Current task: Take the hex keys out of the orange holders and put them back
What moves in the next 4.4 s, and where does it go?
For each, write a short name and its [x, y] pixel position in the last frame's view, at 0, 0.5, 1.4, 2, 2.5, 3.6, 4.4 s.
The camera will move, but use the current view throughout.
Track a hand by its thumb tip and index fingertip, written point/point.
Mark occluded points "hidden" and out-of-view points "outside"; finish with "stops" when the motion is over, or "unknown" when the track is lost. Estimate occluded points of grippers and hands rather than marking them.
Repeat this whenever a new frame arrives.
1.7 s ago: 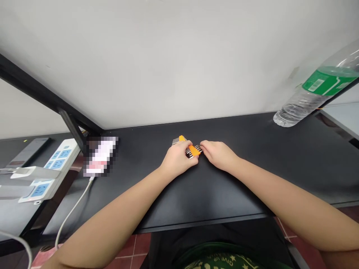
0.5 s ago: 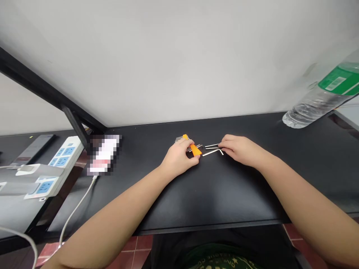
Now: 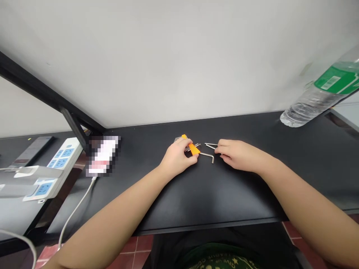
orange hex key holder: [194, 149] [194, 149] [200, 152] [201, 153] [197, 149] stops
large silver hex key: [211, 147] [211, 148] [209, 158] stops
medium silver hex key: [211, 144] [212, 144] [209, 155] stops
slim silver hex key: hidden hidden hidden [208, 148] [210, 149] [213, 146] [216, 147]
left hand: [196, 155]/[194, 146] [196, 155]/[194, 146] [200, 158]/[200, 147] [201, 158]/[202, 148] [197, 155]/[197, 146] stops
right hand: [224, 155]/[217, 157] [222, 154]/[213, 149] [210, 149]/[207, 145] [214, 151]/[211, 149] [220, 150]/[220, 152] [219, 150]/[220, 152] [222, 151]/[223, 152]

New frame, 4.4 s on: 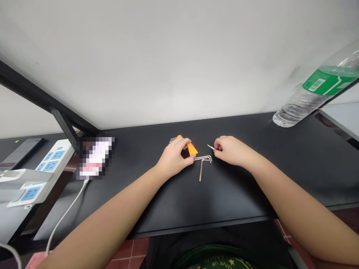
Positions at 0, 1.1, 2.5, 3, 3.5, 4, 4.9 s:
orange hex key holder: [192, 149] [191, 147] [199, 155] [199, 155] [197, 153] [194, 151] [193, 149]
left hand: [193, 156]/[193, 145] [193, 153]/[192, 143] [197, 158]/[201, 150] [197, 158]/[201, 151] [195, 157]/[199, 147] [193, 156]/[196, 145] [194, 156]/[194, 143]
right hand: [218, 151]/[218, 153] [202, 165]/[199, 170] [200, 150]/[202, 155] [206, 154]/[203, 155] [210, 150]/[209, 151] [214, 150]/[214, 152] [211, 148]/[208, 154]

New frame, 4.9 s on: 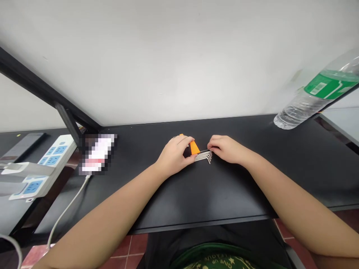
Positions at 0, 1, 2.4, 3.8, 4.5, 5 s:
orange hex key holder: [195, 148] [188, 142] [199, 152] [191, 147] stops
largest silver hex key: [204, 158] [200, 165] [201, 155] [194, 152] [194, 151] hidden
left hand: [195, 155]/[195, 142] [191, 148]/[188, 137] [199, 158]/[202, 145] [194, 154]/[194, 140] [193, 153]/[193, 139] [194, 155]/[195, 142]
right hand: [212, 148]/[209, 153] [211, 165]/[212, 169] [204, 154]/[206, 154] [208, 160]/[207, 163] [213, 162]/[214, 164] [215, 152]/[215, 156]

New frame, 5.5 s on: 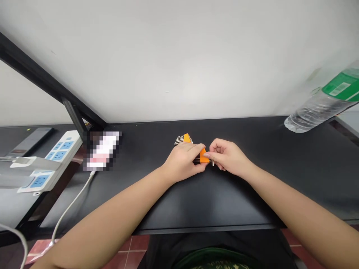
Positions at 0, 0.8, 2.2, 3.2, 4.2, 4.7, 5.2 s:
orange hex key holder: [204, 155] [200, 151] [197, 151] [198, 151] [198, 150] [199, 153] [202, 155]
left hand: [204, 159]/[204, 153] [203, 156]/[203, 146] [195, 154]/[200, 143] [196, 156]/[201, 145] [195, 154]/[200, 144] [198, 157]/[202, 148] [199, 157]/[204, 150]
right hand: [203, 153]/[213, 156] [202, 152]/[209, 155] [218, 160]/[217, 162] [215, 156]/[213, 157] [218, 161]/[219, 165] [218, 157]/[216, 158] [210, 154]/[214, 158]

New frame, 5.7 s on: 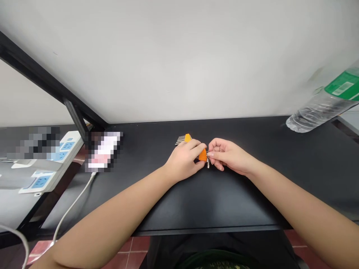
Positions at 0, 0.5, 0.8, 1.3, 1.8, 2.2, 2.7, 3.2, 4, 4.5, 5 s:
right hand: [208, 152]/[212, 153] [216, 153]/[218, 155] [219, 155]/[219, 158] [223, 158]/[225, 159] [216, 155]/[217, 155] [217, 153]/[218, 155] [213, 153]/[216, 155] [208, 153]/[213, 153] [209, 152]/[213, 154] [220, 152]/[218, 156] [221, 153]/[223, 158]

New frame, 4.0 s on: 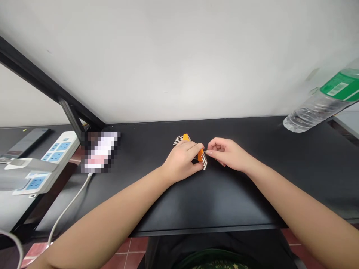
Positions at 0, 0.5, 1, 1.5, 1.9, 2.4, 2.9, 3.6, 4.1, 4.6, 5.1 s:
thin silver hex key: hidden [208, 154] [210, 150] [212, 147] [209, 151] [208, 149] [209, 151] [208, 150] [207, 151] [205, 153] hidden
left hand: [200, 159]/[203, 153] [196, 156]/[201, 146] [196, 156]/[201, 146] [195, 155]/[201, 144] [197, 155]/[206, 142] [198, 155]/[205, 143] [199, 157]/[206, 144] [198, 157]/[206, 144] [200, 159]/[211, 147] [201, 159]/[210, 146] [196, 155]/[204, 140]
right hand: [206, 153]/[210, 154] [218, 152]/[216, 157] [219, 153]/[220, 158] [221, 154]/[220, 155] [217, 154]/[214, 157] [215, 151]/[213, 154] [213, 152]/[213, 154] [214, 151]/[213, 154] [207, 147]/[210, 152] [203, 151]/[208, 152] [218, 153]/[218, 154]

